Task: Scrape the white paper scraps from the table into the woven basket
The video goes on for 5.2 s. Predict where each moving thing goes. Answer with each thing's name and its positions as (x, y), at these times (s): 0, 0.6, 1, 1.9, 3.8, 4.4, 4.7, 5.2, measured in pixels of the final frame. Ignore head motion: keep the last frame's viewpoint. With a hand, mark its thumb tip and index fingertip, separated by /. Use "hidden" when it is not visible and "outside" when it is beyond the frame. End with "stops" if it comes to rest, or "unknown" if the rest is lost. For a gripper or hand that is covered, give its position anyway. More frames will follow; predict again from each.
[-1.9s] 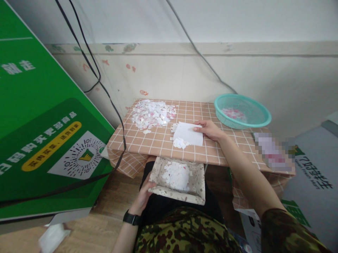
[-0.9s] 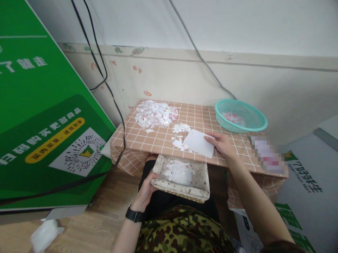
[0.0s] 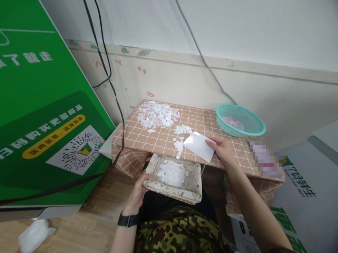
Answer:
white plastic scraper: (199, 146) (191, 150) (195, 142) (189, 136) (179, 151) (201, 133) (198, 136) (188, 146)
small heap of white paper scraps: (181, 138) (180, 135) (179, 136) (176, 142) (181, 130) stops
left hand: (151, 174)/(155, 170) (149, 174)/(152, 166) (150, 174)/(153, 167) (150, 174)/(152, 167) (145, 176)/(147, 174) unknown
right hand: (206, 141)/(205, 138) (199, 143)/(197, 141) (203, 138)/(201, 135) (195, 131)/(193, 129) (185, 144)/(182, 142) (208, 129)/(207, 127) (205, 131)/(204, 129) (196, 142)/(193, 139)

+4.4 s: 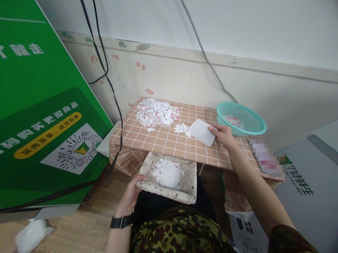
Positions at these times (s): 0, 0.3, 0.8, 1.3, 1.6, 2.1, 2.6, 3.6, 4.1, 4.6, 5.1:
white plastic scraper: (202, 132) (198, 135) (189, 145) (202, 126) (199, 132) (190, 138) (189, 144) (196, 133) (196, 134) (193, 126) (190, 129)
small heap of white paper scraps: (182, 129) (181, 131) (181, 129) (181, 129) (179, 133) (176, 137) (176, 138) (178, 131) (179, 133) (179, 136) (177, 139)
right hand: (209, 128)/(208, 126) (206, 130)/(204, 128) (197, 141)/(194, 138) (209, 123)/(208, 120) (204, 127)/(203, 126) (197, 132)/(195, 130) (196, 138)/(194, 136) (204, 129)/(203, 126) (201, 129)/(198, 127) (197, 121)/(195, 120) (195, 124)/(192, 122)

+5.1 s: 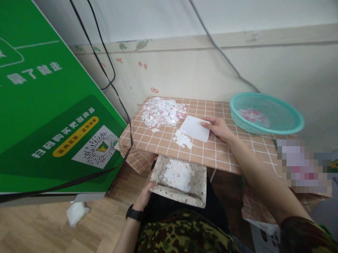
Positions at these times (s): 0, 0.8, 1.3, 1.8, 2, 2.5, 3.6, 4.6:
white plastic scraper: (195, 129) (194, 133) (201, 142) (196, 154) (203, 139) (192, 156) (193, 147) (192, 142)
cloth-lined woven basket: (179, 181) (181, 183) (175, 181) (176, 182) (176, 182) (176, 182) (174, 184) (171, 184)
small heap of white paper scraps: (183, 139) (180, 143) (178, 144) (176, 142) (178, 143) (175, 144) (172, 145) (171, 141)
left hand: (156, 182)/(160, 173) (156, 179)/(161, 175) (152, 181)/(157, 181) (151, 181)/(155, 179) (151, 181)/(155, 178) (150, 180)/(154, 179) (148, 180)/(151, 179) (144, 181)/(148, 179)
right hand: (201, 124)/(199, 121) (199, 128)/(198, 125) (206, 138)/(204, 134) (201, 149)/(198, 143) (208, 136)/(208, 131) (198, 152)/(198, 146) (198, 143)/(200, 139) (197, 139)/(201, 136)

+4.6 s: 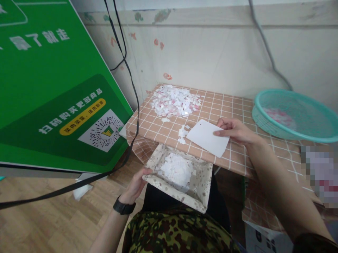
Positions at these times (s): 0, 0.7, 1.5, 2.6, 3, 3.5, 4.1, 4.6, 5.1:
white plastic scraper: (208, 138) (207, 124) (199, 138) (203, 126) (202, 127) (197, 136) (193, 140) (173, 112) (173, 124)
cloth-lined woven basket: (178, 177) (176, 176) (177, 176) (177, 176) (175, 176) (175, 176) (174, 175) (170, 172) (170, 175)
small heap of white paper scraps: (183, 134) (183, 132) (179, 139) (179, 134) (179, 134) (178, 138) (173, 168) (168, 166) (169, 169)
left hand: (151, 171)/(154, 169) (149, 169)/(153, 167) (149, 170)/(152, 169) (148, 170)/(151, 169) (147, 168)/(152, 166) (147, 168)/(152, 167) (146, 167)/(149, 166) (142, 168)/(145, 168) (143, 170)/(147, 169)
right hand: (215, 135)/(219, 132) (215, 120)/(215, 116) (206, 131)/(204, 128) (211, 122)/(210, 119) (209, 122)/(208, 118) (204, 129)/(201, 125) (202, 134)/(197, 129) (180, 110)/(176, 106) (184, 123)/(179, 122)

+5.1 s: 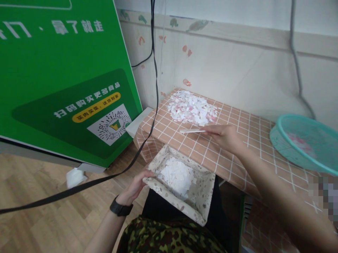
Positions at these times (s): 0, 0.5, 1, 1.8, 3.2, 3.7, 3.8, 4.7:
white plastic scraper: (192, 131) (212, 140) (203, 138) (212, 140) (201, 136) (195, 139) (195, 139) (179, 150)
cloth-lined woven basket: (180, 183) (185, 189) (187, 191) (175, 179) (168, 175) stops
small heap of white paper scraps: (177, 176) (182, 181) (182, 182) (173, 174) (167, 169) stops
left hand: (152, 173)/(156, 173) (157, 176)/(159, 177) (158, 177)/(161, 178) (149, 171)/(152, 171) (143, 168)/(147, 166) (141, 167)/(144, 166) stops
right hand: (205, 133)/(199, 131) (228, 145)/(220, 141) (216, 151)/(208, 142) (220, 132)/(216, 129) (207, 129)/(207, 127) (202, 132)/(201, 128) (203, 132)/(202, 128) (197, 160)/(187, 154)

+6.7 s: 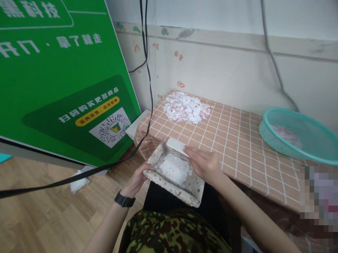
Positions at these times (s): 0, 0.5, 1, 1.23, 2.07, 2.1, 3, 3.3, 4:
white plastic scraper: (177, 146) (194, 135) (237, 130) (243, 129) (212, 117) (212, 117) (213, 122) (213, 122) (214, 128)
cloth-lined woven basket: (175, 174) (183, 182) (183, 181) (184, 185) hidden hidden (183, 173) (188, 180) (185, 177)
small heap of white paper scraps: (174, 169) (182, 178) (183, 177) (184, 180) hidden hidden (180, 171) (185, 176) (183, 174)
left hand: (152, 166)/(153, 166) (160, 173)/(162, 172) (162, 172)/(165, 171) (163, 175)/(167, 173) unknown
right hand: (192, 156)/(182, 150) (199, 149)/(192, 139) (240, 133)/(239, 131) (255, 125)/(248, 126) (221, 112)/(216, 118) (220, 112)/(216, 118) (219, 116)/(218, 119) (219, 116)/(218, 119) (217, 121)/(217, 121)

